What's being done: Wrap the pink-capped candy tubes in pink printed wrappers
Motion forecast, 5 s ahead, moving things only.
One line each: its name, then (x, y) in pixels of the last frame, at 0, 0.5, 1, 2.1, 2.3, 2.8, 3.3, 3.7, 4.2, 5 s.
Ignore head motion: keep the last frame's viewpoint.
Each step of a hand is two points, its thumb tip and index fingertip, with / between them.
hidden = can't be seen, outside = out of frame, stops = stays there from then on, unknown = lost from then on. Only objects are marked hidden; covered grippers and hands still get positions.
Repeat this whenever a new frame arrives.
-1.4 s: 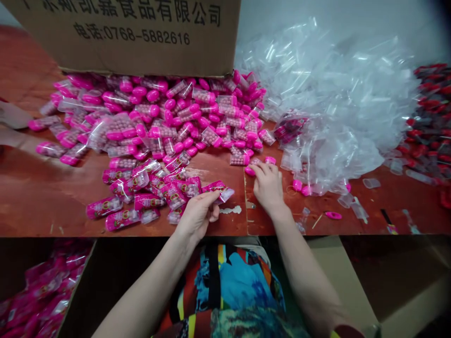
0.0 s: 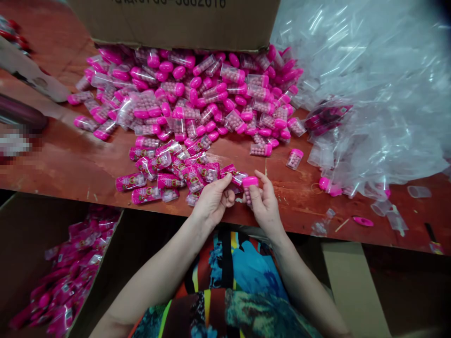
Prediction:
stack of pink printed wrappers: (232, 177) (229, 173) (228, 172) (233, 173) (231, 179) (228, 177) (230, 185) (228, 187) (231, 186) (231, 186)
pink-capped candy tube: (250, 190) (242, 193) (241, 188) (240, 189) (238, 186) (232, 185) hidden hidden hidden hidden
bunch of wrapped candy tubes: (168, 173) (168, 173) (168, 173) (168, 173) (168, 173) (168, 173) (171, 172) (167, 174) (150, 176) (120, 173)
left hand: (235, 172)/(232, 185) (242, 176)/(240, 199) (241, 177)/(238, 194) (245, 186)/(241, 203) (246, 190)/(243, 206) (238, 185)/(233, 201) (141, 165)/(116, 153) (215, 184)/(205, 166) (160, 187)/(154, 169) (122, 175)/(110, 158)
right hand: (250, 185)/(253, 172) (243, 187)/(244, 173) (242, 197)/(246, 174) (240, 197)/(244, 176) (243, 196)/(243, 177) (231, 198)/(235, 178) (231, 165)/(227, 161) (222, 183)/(222, 173) (161, 203)/(162, 180) unknown

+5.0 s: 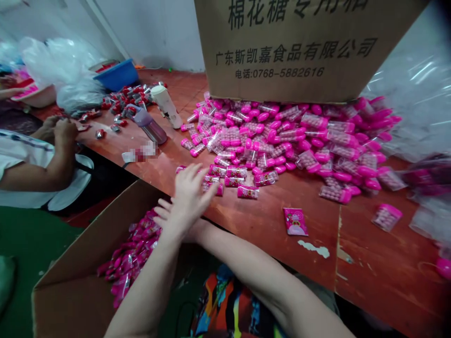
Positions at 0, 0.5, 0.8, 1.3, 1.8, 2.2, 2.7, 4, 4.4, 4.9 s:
stack of pink printed wrappers: (295, 222) (295, 222) (295, 222) (295, 222) (295, 222) (295, 222) (295, 222) (300, 217) (302, 214) (310, 211)
pink-capped candy tube: (335, 193) (335, 193) (335, 193) (335, 193) (335, 193) (335, 193) (335, 193) (357, 226) (329, 228) (337, 226)
bunch of wrapped candy tubes: (210, 182) (207, 185) (165, 197) hidden hidden hidden hidden hidden hidden hidden
wrapped pink candy tube: (266, 178) (266, 178) (266, 178) (266, 178) (266, 178) (266, 178) (257, 182) hidden hidden hidden
wrapped pink candy tube: (236, 173) (236, 173) (235, 171) (225, 178) (173, 202) hidden hidden hidden hidden hidden
wrapped pink candy tube: (181, 171) (181, 171) (181, 171) (149, 159) hidden hidden hidden hidden hidden hidden
left hand: (216, 185)/(210, 170) (227, 199)/(223, 184) (180, 198)/(170, 191) (190, 169)/(180, 164) (146, 209)/(146, 209) (212, 172)/(208, 162) (163, 212)/(149, 198) (300, 222)/(297, 212) (305, 220)/(306, 217) (307, 219)/(304, 207)

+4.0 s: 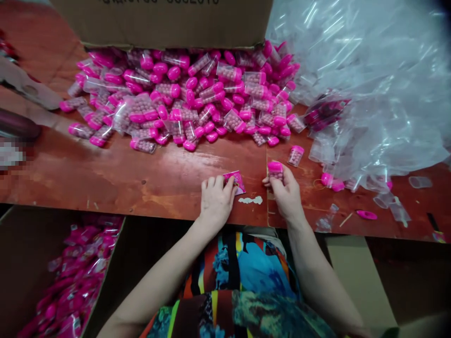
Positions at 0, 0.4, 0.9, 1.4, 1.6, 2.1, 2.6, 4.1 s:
stack of pink printed wrappers: (235, 182) (234, 180) (238, 174) (234, 180) (234, 182) (230, 182) (226, 181) (223, 178)
pink-capped candy tube: (276, 174) (255, 184) (259, 181) (256, 181) (258, 182) (254, 189) (243, 191) (232, 186)
left hand: (235, 187)/(232, 178) (236, 185)/(238, 181) (235, 184)/(232, 173) (242, 184)/(237, 191) (243, 185)/(236, 195) (227, 174)/(225, 183) (228, 173)/(228, 187) (238, 190)/(237, 202)
right hand: (270, 177)/(268, 165) (242, 187)/(251, 178) (245, 181)/(253, 175) (241, 184)/(249, 176) (242, 184)/(250, 175) (250, 184)/(251, 183) (242, 189)/(243, 187) (239, 195)/(240, 182)

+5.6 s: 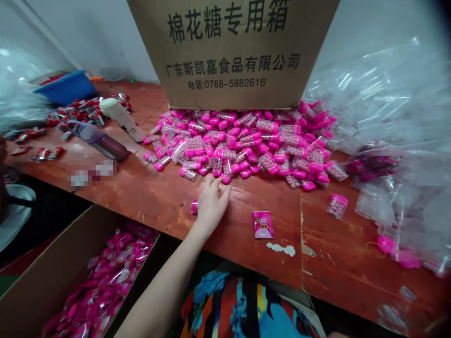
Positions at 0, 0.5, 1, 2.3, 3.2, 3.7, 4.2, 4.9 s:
stack of pink printed wrappers: (263, 224) (263, 224) (263, 224) (268, 223) (260, 221) (259, 220) (256, 214) (239, 221)
pink-capped candy tube: (217, 169) (219, 167) (246, 198) (290, 231) (280, 237) (274, 237) (271, 236) (261, 221)
left hand: (229, 187)/(227, 180) (228, 182)/(226, 180) (245, 202)/(245, 208) (275, 231)/(270, 242) (258, 214)/(254, 227) (275, 230)/(271, 251) (270, 230)/(266, 240) (247, 227)/(253, 238)

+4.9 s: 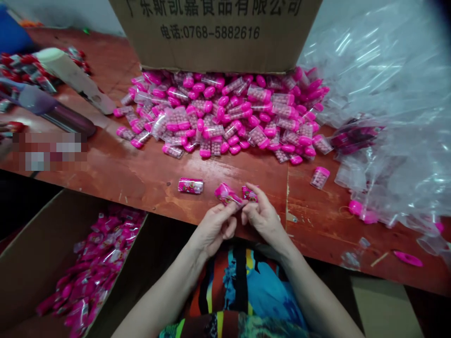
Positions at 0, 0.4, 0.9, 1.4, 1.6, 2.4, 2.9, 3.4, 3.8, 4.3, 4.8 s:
stack of pink printed wrappers: (228, 195) (248, 205) (254, 198) (253, 193) (261, 194) (243, 194) (250, 194) (255, 194) (253, 192) (252, 190) (254, 185)
pink-capped candy tube: (249, 194) (210, 192) stops
pink-capped candy tube: (216, 146) (208, 147) (226, 150) (282, 200) (282, 198) (262, 194) (281, 191) (279, 194) (276, 197) (269, 201) (267, 207)
left hand: (236, 200)/(242, 210) (230, 202)/(237, 218) (253, 204)/(259, 196) (259, 205)/(265, 202) (261, 204)/(258, 194) (246, 194)/(239, 208) (255, 189)/(247, 204) (265, 190)/(258, 201) (253, 185)/(246, 200) (253, 183)/(249, 199) (260, 190)/(257, 201)
right hand: (243, 201)/(243, 183) (208, 152)/(202, 149) (220, 153)/(221, 148) (269, 202)/(280, 190) (268, 201)/(278, 187) (258, 196)/(262, 188) (274, 193)/(280, 183) (265, 196)/(272, 187) (275, 193)/(274, 197) (264, 202)/(264, 198) (267, 206)/(264, 188)

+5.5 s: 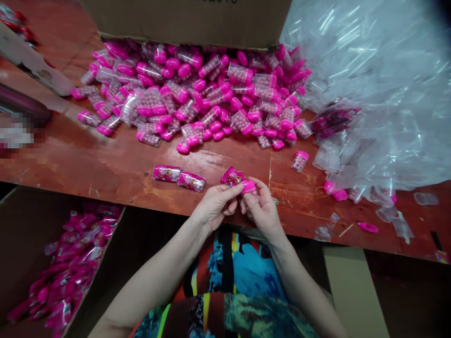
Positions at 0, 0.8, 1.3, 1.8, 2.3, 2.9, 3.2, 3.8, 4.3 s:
stack of pink printed wrappers: (232, 177) (234, 180) (234, 177) (231, 173) (230, 174) (231, 178) (232, 176) (227, 176) (208, 180)
pink-capped candy tube: (249, 192) (254, 192) (249, 193) (244, 190) (241, 190) (239, 191) (241, 189) (236, 190) (232, 181)
left hand: (246, 185)/(243, 201) (237, 175)/(235, 195) (248, 183)/(246, 205) (245, 183)/(244, 196) (241, 180)/(242, 196) (246, 189)/(243, 206) (239, 182)/(241, 193) (240, 184)/(239, 200) (214, 181)/(221, 197)
right hand: (245, 193)/(247, 180) (250, 192)/(254, 180) (245, 196)/(247, 176) (244, 198)/(248, 178) (243, 199)/(247, 179) (244, 194)/(240, 181) (245, 196)/(244, 181) (241, 198)/(241, 182) (229, 182)/(230, 170)

